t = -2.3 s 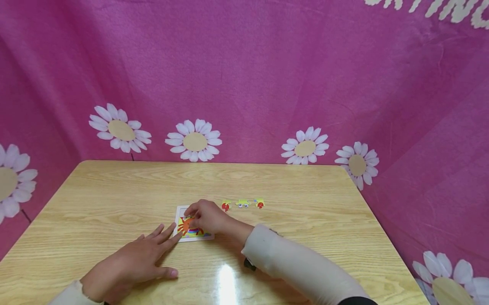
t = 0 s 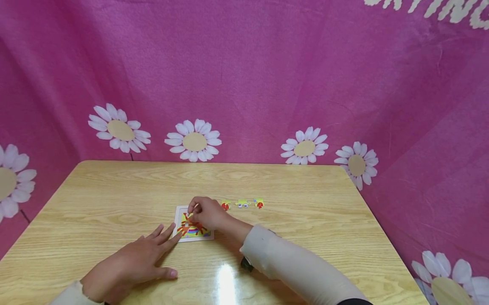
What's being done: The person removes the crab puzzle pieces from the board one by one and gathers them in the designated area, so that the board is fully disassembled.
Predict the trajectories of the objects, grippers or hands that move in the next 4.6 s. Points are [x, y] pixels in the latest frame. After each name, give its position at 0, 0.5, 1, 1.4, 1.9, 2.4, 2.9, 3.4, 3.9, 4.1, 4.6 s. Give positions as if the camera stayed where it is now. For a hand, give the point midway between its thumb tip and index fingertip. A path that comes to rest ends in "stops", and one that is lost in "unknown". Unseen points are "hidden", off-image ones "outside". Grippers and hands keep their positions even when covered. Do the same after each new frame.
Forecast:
puzzle piece with crab's left side: [188, 219] [196, 218] [206, 219] [217, 220] [226, 220] [228, 220] [228, 220] [228, 220] [226, 221] hidden hidden
right hand: [195, 214] [203, 214] [213, 214] [224, 214] [232, 214] [234, 215] [234, 215] [234, 215] [227, 213] [221, 212] [206, 213]

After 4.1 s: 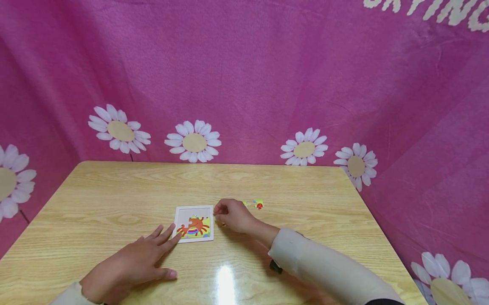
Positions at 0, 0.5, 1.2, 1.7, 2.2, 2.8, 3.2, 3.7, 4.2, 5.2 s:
right hand: [221, 213] [206, 214] [200, 218] [200, 219] [198, 218] [199, 219] [199, 218] [199, 218] [204, 218] [199, 215]

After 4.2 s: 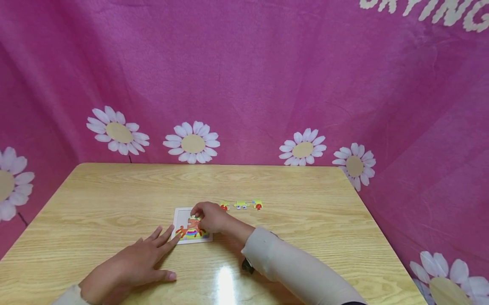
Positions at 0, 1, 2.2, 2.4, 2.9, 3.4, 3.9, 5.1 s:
puzzle piece with orange crab body: [193, 224] [193, 222] [192, 221] [195, 220] [206, 219] [225, 219] [238, 219] [244, 219]
right hand: [203, 219] [198, 216] [197, 215] [200, 214] [212, 212] [229, 210] [241, 211] [247, 211]

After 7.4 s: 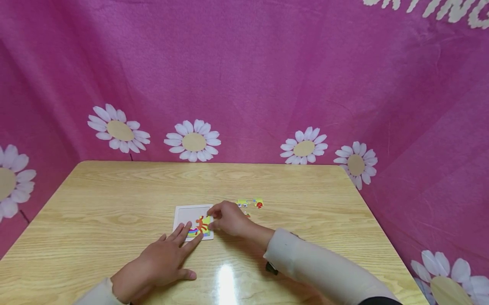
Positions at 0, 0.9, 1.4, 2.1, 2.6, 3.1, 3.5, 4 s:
puzzle piece with crab's right side: [204, 221] [204, 221] [204, 221] [203, 222] [208, 212] [222, 211] [232, 212] [246, 213]
right hand: [212, 219] [212, 218] [211, 217] [212, 217] [216, 209] [228, 208] [238, 208] [250, 208]

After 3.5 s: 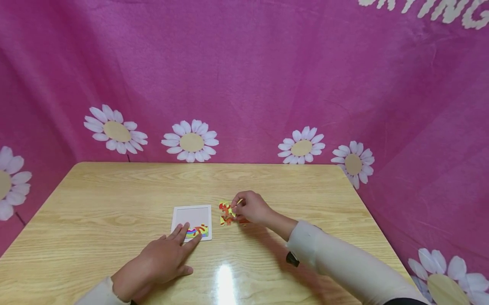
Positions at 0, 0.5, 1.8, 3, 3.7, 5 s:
puzzle piece with crab's right side: [230, 212] [244, 213] [259, 217] [259, 218] [259, 217] hidden
left hand: [203, 249] [203, 249] [203, 249] [202, 249] [188, 254] [185, 257]
right hand: [236, 208] [248, 208] [263, 211] [263, 210] [263, 210] [240, 209]

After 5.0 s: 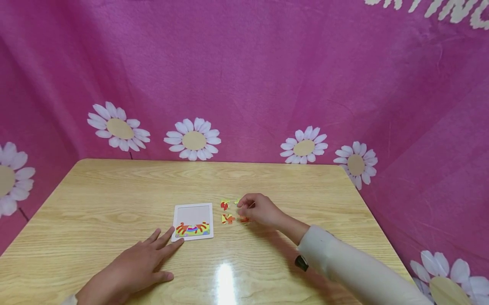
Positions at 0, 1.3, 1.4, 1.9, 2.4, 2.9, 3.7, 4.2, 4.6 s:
corner puzzle piece with crab legs: [182, 230] [182, 230] [182, 230] [182, 230] [182, 229] [182, 229] [184, 227] [185, 223] [192, 222]
right hand: [242, 208] [193, 224] [192, 225] [191, 227] [192, 226] [192, 227] [191, 221] [192, 217] [199, 216]

